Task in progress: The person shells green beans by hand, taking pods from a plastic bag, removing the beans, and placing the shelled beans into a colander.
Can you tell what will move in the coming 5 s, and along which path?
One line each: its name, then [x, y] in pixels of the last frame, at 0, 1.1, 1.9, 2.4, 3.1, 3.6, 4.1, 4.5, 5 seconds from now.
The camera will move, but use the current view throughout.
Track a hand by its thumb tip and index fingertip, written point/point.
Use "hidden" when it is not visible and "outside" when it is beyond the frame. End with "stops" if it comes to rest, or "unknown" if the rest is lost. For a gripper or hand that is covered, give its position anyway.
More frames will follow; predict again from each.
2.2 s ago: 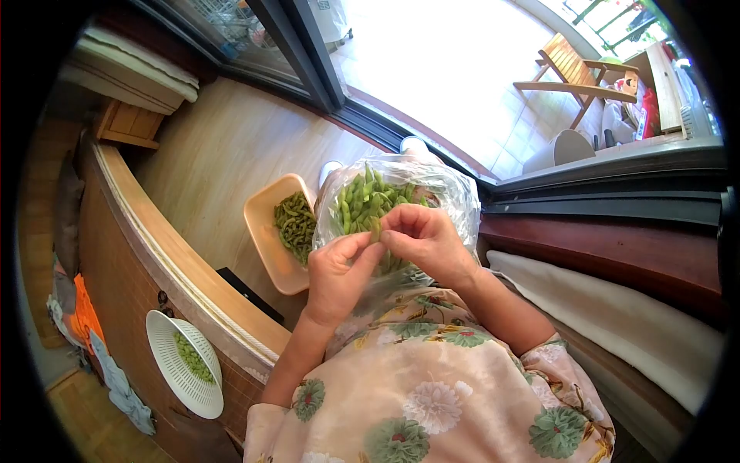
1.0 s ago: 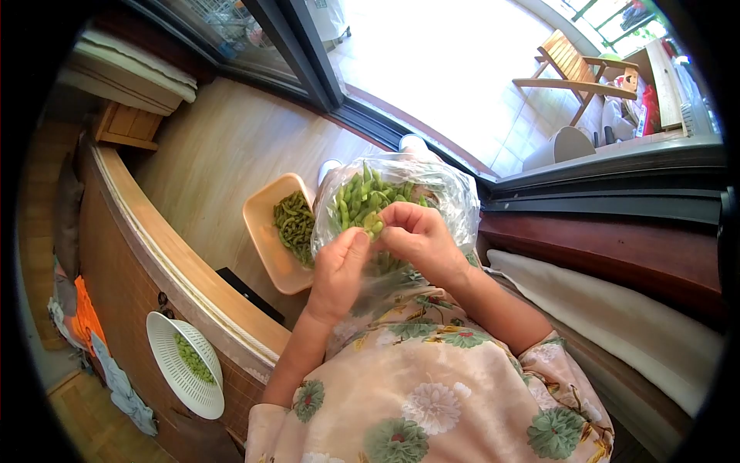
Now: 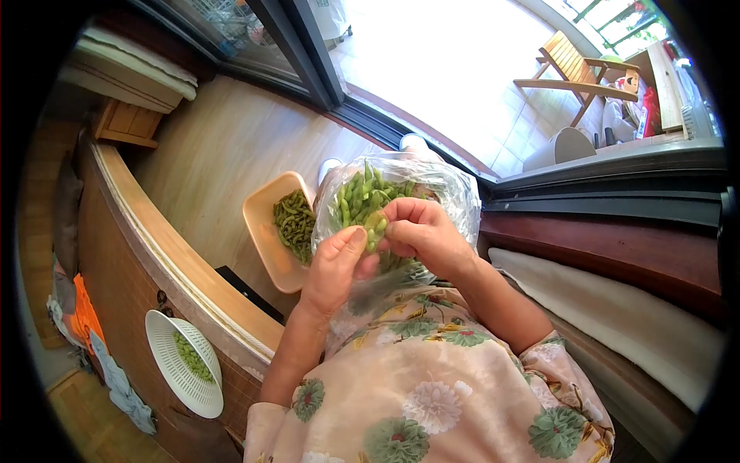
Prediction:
left hand: [362, 231]/[381, 242] [367, 224]/[376, 218] [371, 230]/[390, 219] [376, 248]/[393, 228] [369, 237]/[387, 227] [367, 235]/[388, 222] [376, 244]/[390, 230] [381, 240]/[391, 237] [376, 239]/[384, 240]
right hand: [392, 230]/[382, 230] [385, 233]/[383, 233] [385, 233]/[381, 231] [387, 238]/[387, 235] [384, 242]/[384, 235] [379, 245]/[380, 235] [387, 235]/[385, 231] stops

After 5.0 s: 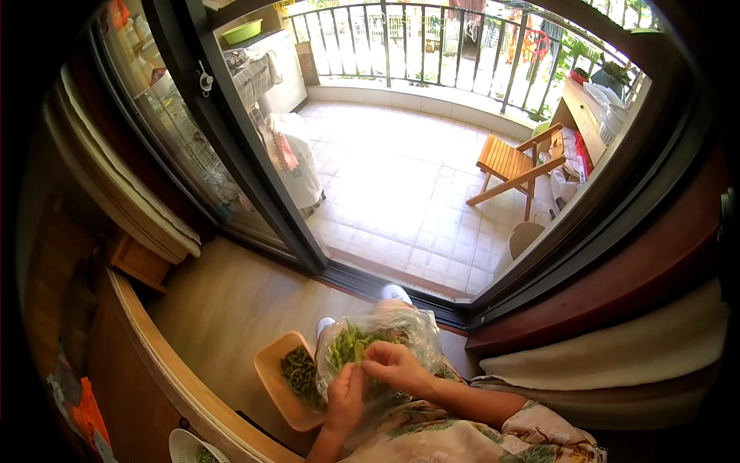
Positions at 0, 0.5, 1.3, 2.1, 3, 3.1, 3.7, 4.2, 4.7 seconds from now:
left hand: [359, 371]/[366, 371] [351, 371]/[358, 372] [365, 372]/[373, 378] [334, 378]/[341, 385] outside/[184, 462] outside [235, 417]/[234, 408] [354, 405]/[353, 399] [349, 398]/[347, 393]
right hand: [364, 365]/[364, 365] [363, 369]/[365, 369] [364, 367]/[361, 364] [350, 367]/[352, 362] [308, 401]/[297, 393] [316, 397]/[307, 391] [360, 376]/[356, 375] [371, 379]/[366, 376] [347, 454]/[333, 461]

